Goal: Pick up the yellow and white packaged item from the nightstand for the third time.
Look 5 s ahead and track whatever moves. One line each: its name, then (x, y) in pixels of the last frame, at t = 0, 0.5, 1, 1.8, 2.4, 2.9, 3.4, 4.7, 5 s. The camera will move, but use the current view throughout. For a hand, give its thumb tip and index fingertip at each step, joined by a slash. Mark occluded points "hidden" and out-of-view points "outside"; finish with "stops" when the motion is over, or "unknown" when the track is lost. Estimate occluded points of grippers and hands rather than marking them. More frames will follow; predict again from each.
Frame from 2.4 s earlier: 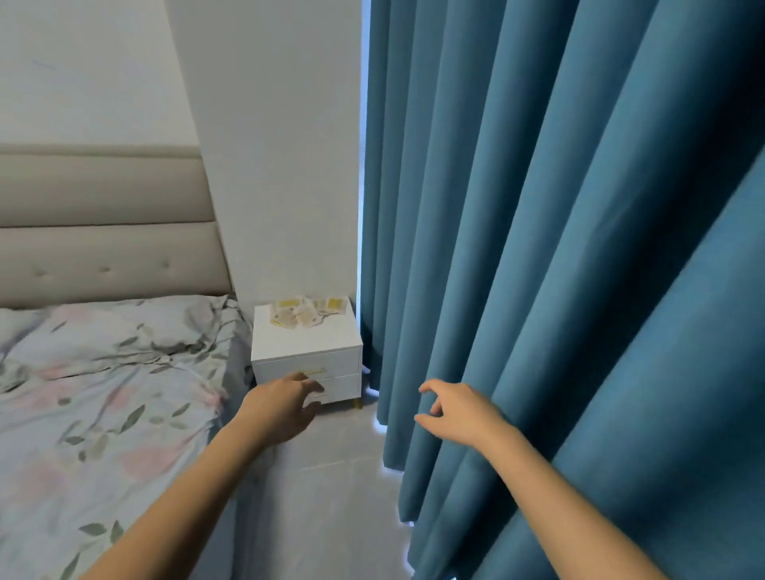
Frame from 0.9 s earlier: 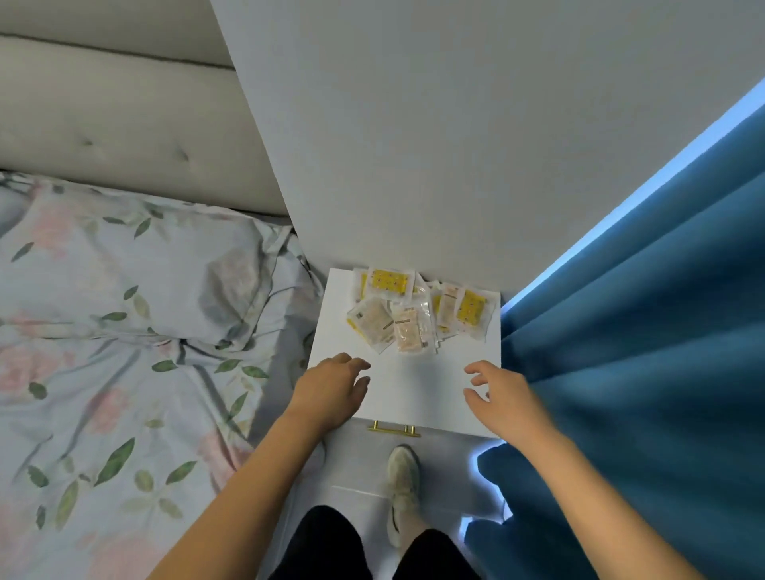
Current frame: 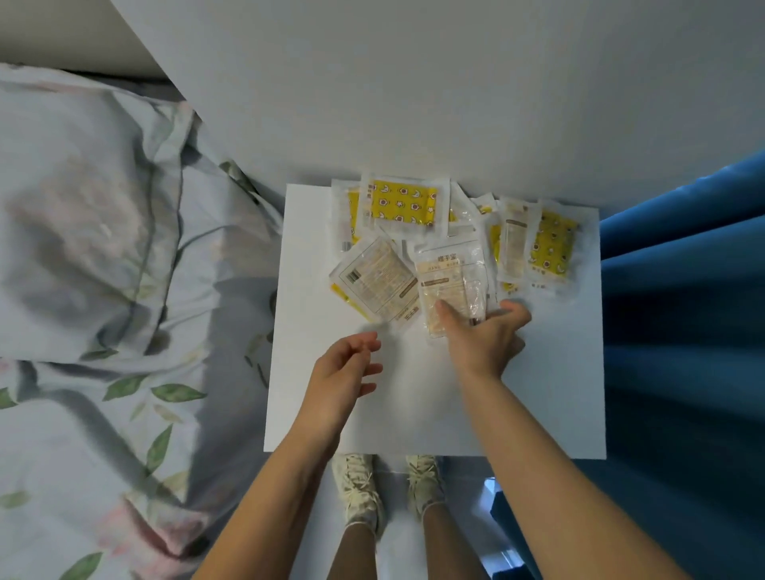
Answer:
clear packet with beige label: (448, 287) (420, 325) (353, 337) (339, 349) (316, 369) (308, 375) (294, 377) hidden hidden
clear packet with beige label: hidden (464, 274) (463, 293) (357, 311) (335, 331) (325, 336) (310, 338) hidden hidden
beige and yellow packet pair: (379, 281) (379, 281) (379, 281) (379, 281) (374, 279) (370, 297) (359, 301) hidden hidden
left hand: (364, 351)/(380, 337) (413, 324)/(419, 320) (349, 317)/(355, 313) (334, 335)/(340, 321) (309, 353)/(317, 339) (299, 358)/(306, 344) (286, 362)/(294, 349) unknown
right hand: (438, 304)/(497, 305) (444, 327)/(438, 322) (444, 304)/(520, 282) (399, 298)/(421, 273) (375, 301)/(393, 292) (364, 318)/(380, 291) (360, 322)/(372, 303) unknown

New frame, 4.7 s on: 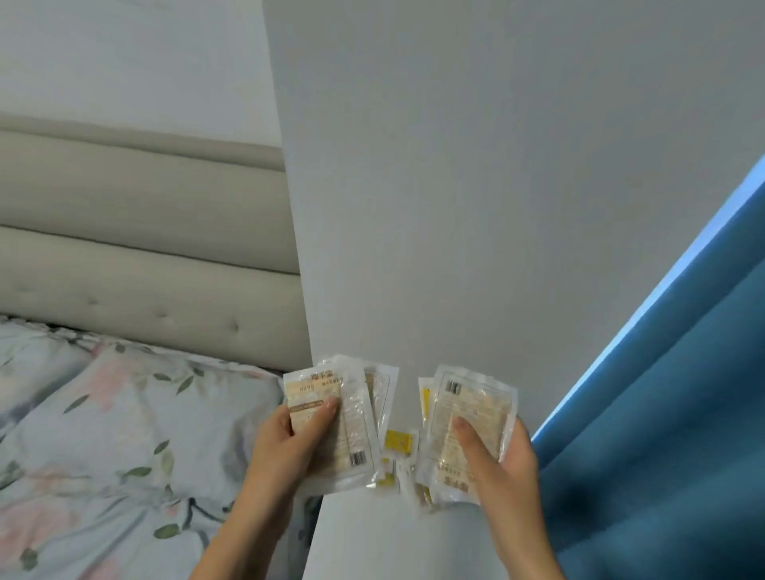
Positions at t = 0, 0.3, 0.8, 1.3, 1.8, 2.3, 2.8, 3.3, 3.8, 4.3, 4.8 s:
clear packet with beige label: (331, 428) (272, 381) (169, 410) hidden hidden hidden hidden hidden hidden hidden hidden
clear packet with beige label: (372, 401) (320, 347) (235, 335) hidden hidden hidden hidden hidden hidden hidden hidden
beige and yellow packet pair: (467, 433) (456, 367) (383, 313) (3, 542) hidden hidden hidden hidden hidden hidden hidden
left hand: (333, 401)/(338, 401) (272, 351)/(276, 350) (150, 363)/(152, 355) unknown
right hand: (455, 425)/(467, 408) (437, 356)/(450, 342) (367, 306)/(371, 289) outside unknown

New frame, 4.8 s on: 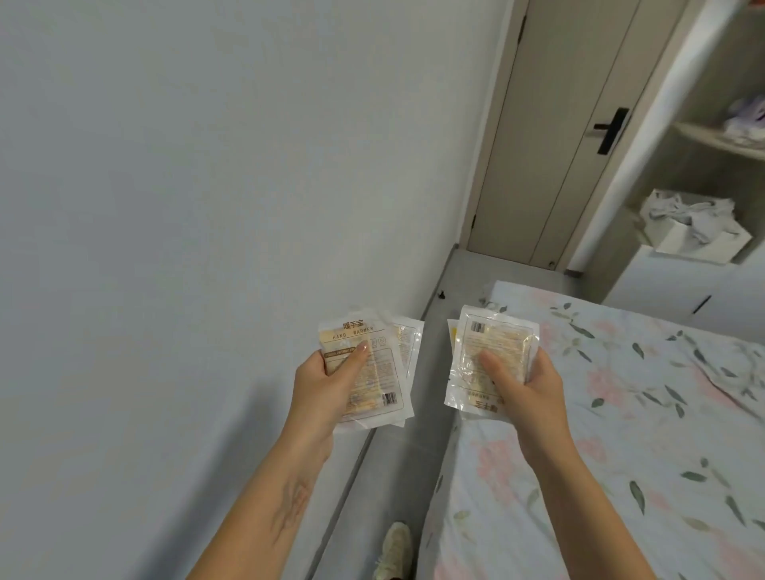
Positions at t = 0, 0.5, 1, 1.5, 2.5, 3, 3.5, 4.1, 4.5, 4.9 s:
clear packet with beige label: (363, 373) (442, 223) (459, 182) (478, 152) (526, 119) (572, 117) (638, 129) (714, 123) (740, 112) hidden
clear packet with beige label: (403, 349) (468, 213) (479, 172) (495, 145) (540, 117) (586, 116) (652, 129) hidden hidden hidden
beige and yellow packet pair: (493, 362) (523, 224) (535, 193) (536, 159) (567, 124) (603, 122) (663, 132) (738, 118) (748, 114) (752, 110)
left hand: (366, 345)/(365, 344) (445, 207)/(446, 210) (464, 168)/(464, 172) (482, 141)/(482, 144) (530, 112)/(530, 115) (579, 112)/(579, 115) (646, 124)/(647, 129) (725, 117)/(723, 124) (752, 106)/(755, 115) (754, 106)/(758, 114)
right hand: (483, 354)/(492, 339) (519, 215)/(528, 210) (533, 187)/(540, 184) (533, 155)/(538, 153) (566, 121)/(570, 120) (603, 118)/(608, 118) (664, 129)/(671, 129) (741, 114)/(754, 115) (757, 110)/(758, 111) outside

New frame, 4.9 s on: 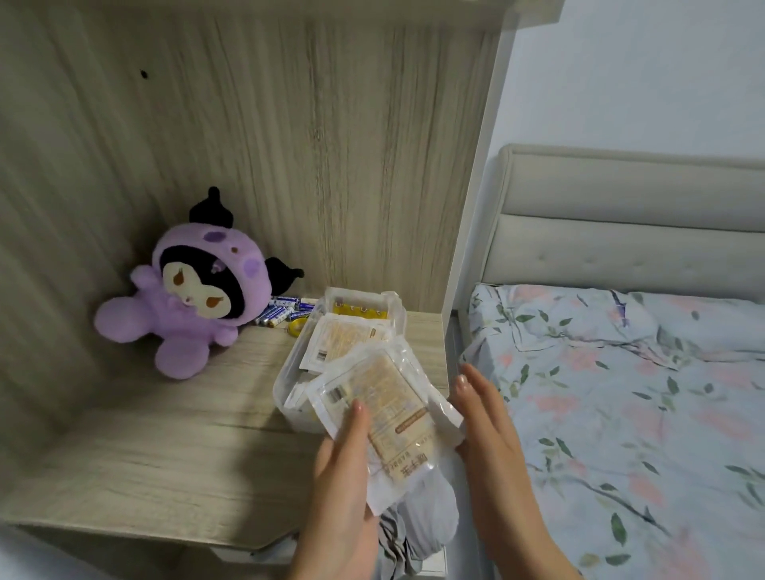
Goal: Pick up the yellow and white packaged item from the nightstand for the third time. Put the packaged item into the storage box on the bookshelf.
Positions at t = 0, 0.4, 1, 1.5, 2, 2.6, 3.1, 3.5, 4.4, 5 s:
beige and yellow packet pair: (382, 413) (404, 415) (379, 437) (369, 411) (358, 386) (352, 395) (337, 349) (325, 372) (328, 389) (328, 391)
left hand: (368, 400)/(376, 391) (380, 399)/(361, 388) (363, 420)/(331, 364) (373, 438)/(324, 342) (372, 445)/(354, 375) (332, 407)/(347, 380) (309, 351)/(328, 344) (306, 360)/(301, 343) (316, 354)/(313, 349) (505, 422)/(505, 421)
right hand: (451, 380)/(455, 356) (425, 401)/(430, 378) (407, 393)/(410, 378) (403, 359)/(417, 346) (401, 416)/(397, 388) (382, 428)/(388, 351) (378, 350)/(389, 322) (363, 366)/(379, 308) (365, 351)/(366, 349) (668, 514)/(655, 538)

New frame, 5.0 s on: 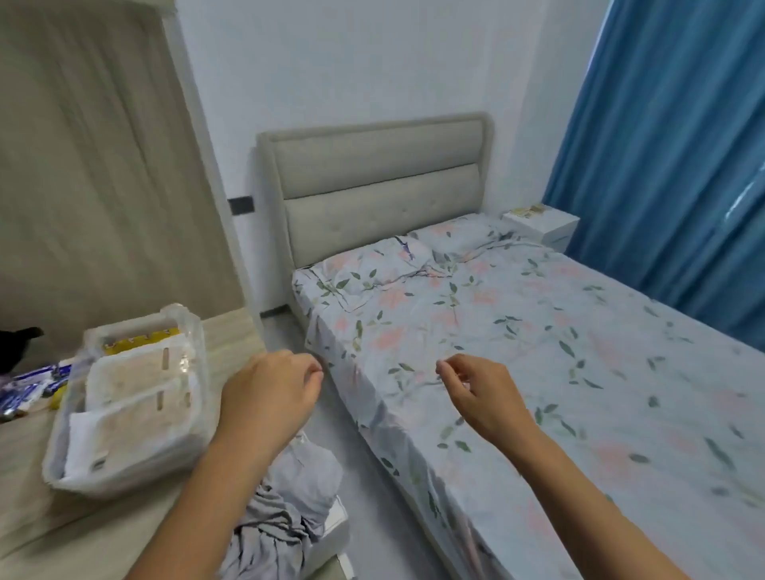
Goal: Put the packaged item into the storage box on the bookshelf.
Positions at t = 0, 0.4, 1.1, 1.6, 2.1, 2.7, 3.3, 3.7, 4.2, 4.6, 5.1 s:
left hand: (318, 361)/(323, 361) (689, 465)/(671, 467) outside outside outside outside outside outside outside outside outside
right hand: (439, 361)/(441, 381) outside outside outside outside outside outside outside outside outside outside

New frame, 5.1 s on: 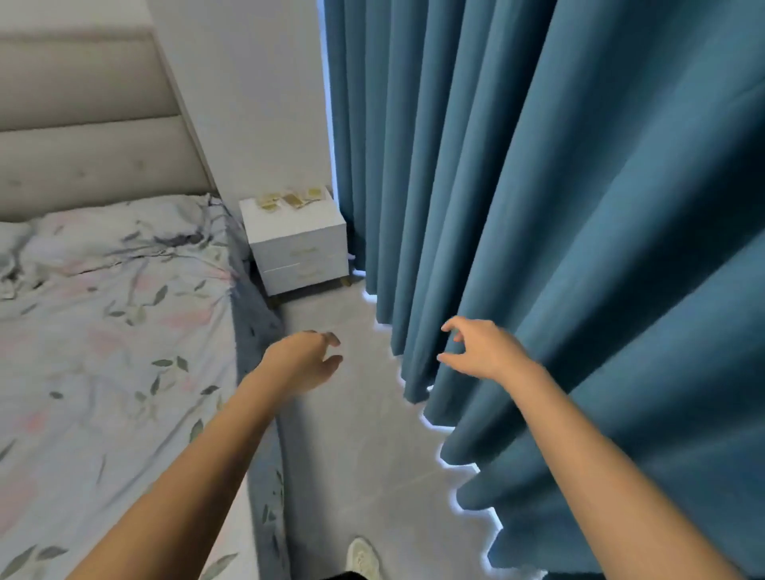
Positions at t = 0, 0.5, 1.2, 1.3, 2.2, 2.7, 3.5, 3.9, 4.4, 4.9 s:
yellow patterned packet with white border: (314, 194) (314, 194) (314, 194) (314, 194) (314, 194) (313, 193) (308, 192) (290, 201) (293, 202) (287, 202)
yellow patterned packet with white border: hidden hidden hidden hidden hidden hidden hidden (310, 182) (326, 198) (291, 188)
left hand: (339, 354)/(336, 339) (283, 252)/(281, 250) (260, 161)/(257, 163) (258, 154)/(256, 155) (266, 166)/(264, 168) (279, 191)/(281, 192) (291, 183)/(287, 189) (287, 187)/(289, 190) stops
right hand: (440, 354)/(444, 330) (358, 232)/(357, 222) (312, 149)/(310, 146) (306, 146)/(305, 142) (304, 172)/(304, 171) (308, 186)/(321, 180) (302, 183)/(303, 184) (303, 185)/(309, 186) (322, 198)/(329, 196) (292, 185)/(291, 189)

